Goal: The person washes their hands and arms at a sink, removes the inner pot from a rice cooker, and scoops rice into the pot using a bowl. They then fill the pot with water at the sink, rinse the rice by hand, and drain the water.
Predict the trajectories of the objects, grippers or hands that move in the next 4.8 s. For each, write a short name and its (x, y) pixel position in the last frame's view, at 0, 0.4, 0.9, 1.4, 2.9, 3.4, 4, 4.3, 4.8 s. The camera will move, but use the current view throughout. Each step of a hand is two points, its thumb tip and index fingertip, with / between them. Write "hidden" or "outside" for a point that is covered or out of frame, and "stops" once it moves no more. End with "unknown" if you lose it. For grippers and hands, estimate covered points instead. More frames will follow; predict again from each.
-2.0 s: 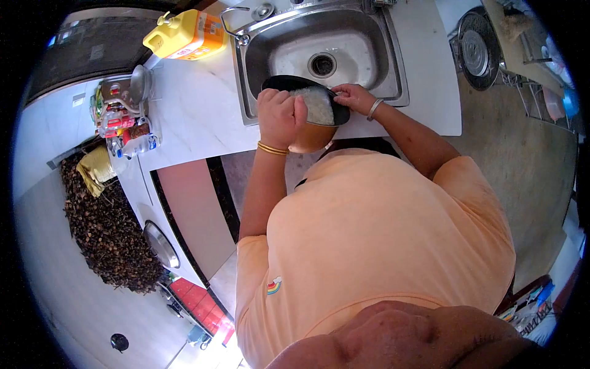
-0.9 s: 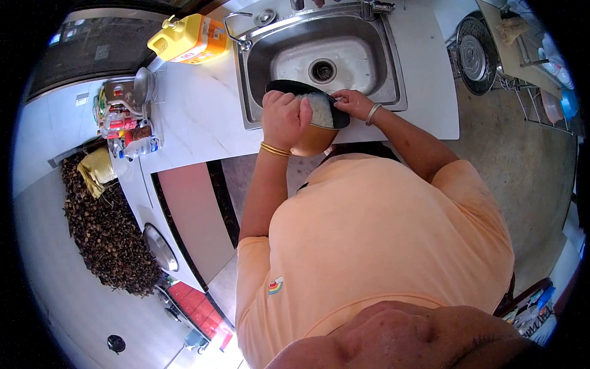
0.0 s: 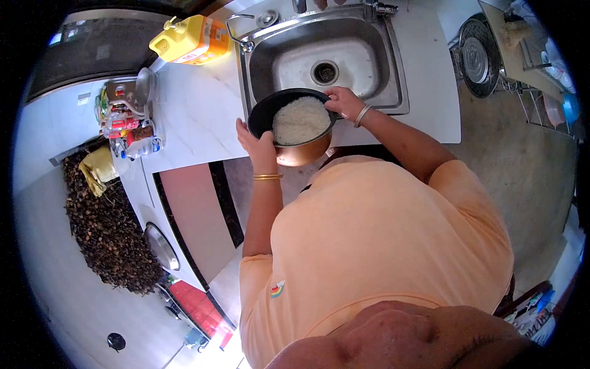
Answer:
copper-colored rice cooker inner pot with rice: (292, 125) (297, 119) (300, 86) (306, 60) (300, 81) (298, 83) (311, 93) (313, 95) (313, 99)
left hand: (266, 135)/(243, 118) (290, 151)/(296, 144) (294, 118)/(302, 114) (301, 93)/(309, 91) (298, 105)/(304, 100) (295, 110)/(293, 107) (301, 121)/(292, 110) (302, 125)/(292, 111) (302, 129)/(293, 114)
right hand: (325, 106)/(321, 97) (327, 97)/(325, 86) (392, 12)/(400, 8) (401, 10)/(401, 13) (376, 25)/(385, 15) (374, 20)/(377, 18) (319, 119)/(319, 107) (305, 120)/(310, 112) (316, 103)/(307, 85)

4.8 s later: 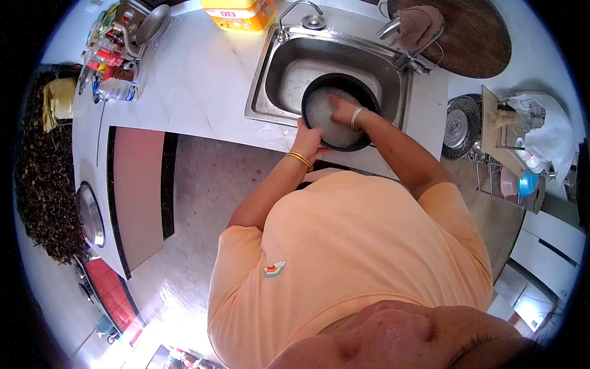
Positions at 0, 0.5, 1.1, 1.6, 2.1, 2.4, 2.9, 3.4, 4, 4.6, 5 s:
left hand: (322, 133)/(313, 117) (315, 134)/(309, 120) stops
right hand: (334, 116)/(329, 96) (326, 118)/(323, 112) (314, 139)/(312, 133) (317, 119)/(313, 106) (327, 148)/(318, 137) (328, 113)/(328, 110) (317, 139)/(311, 128) (319, 127)/(314, 118) (314, 122)/(316, 118) (312, 121)/(310, 108) (351, 93)/(352, 93)

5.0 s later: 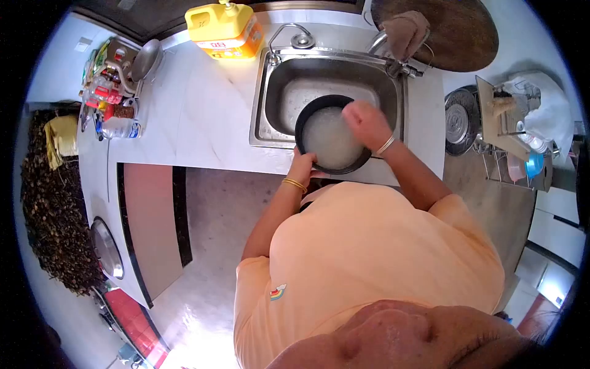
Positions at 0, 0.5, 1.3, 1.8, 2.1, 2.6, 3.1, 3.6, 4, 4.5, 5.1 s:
copper-colored rice cooker inner pot with rice: (334, 135) (336, 135) (323, 145) (319, 147) (319, 148) (319, 146) (323, 144) (325, 144) (326, 143) stops
left hand: (316, 157)/(309, 143) (316, 157)/(314, 146) (301, 151)/(293, 128) (302, 143)/(296, 124) (301, 142)/(296, 124) (300, 135)/(295, 120) (306, 129)/(302, 114) (310, 126)/(304, 111) (313, 124)/(305, 110) (316, 122)/(308, 108) (320, 120)/(312, 107)
right hand: (348, 113)/(350, 113) (373, 122)/(373, 115) (357, 137)/(356, 129) (351, 140)/(349, 134) (351, 140)/(348, 134) (350, 139)/(347, 134) (351, 141)/(349, 135) stops

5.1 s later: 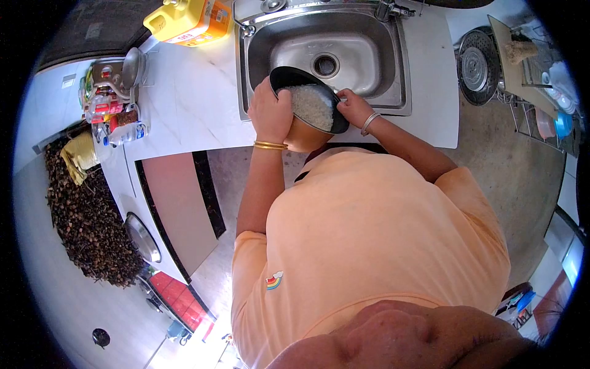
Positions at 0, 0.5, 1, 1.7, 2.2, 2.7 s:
left hand: (282, 90)/(274, 77) (284, 89)/(275, 76) (286, 87)/(275, 76) (285, 86)/(275, 80) (281, 89)/(271, 84) (284, 99)/(272, 93)

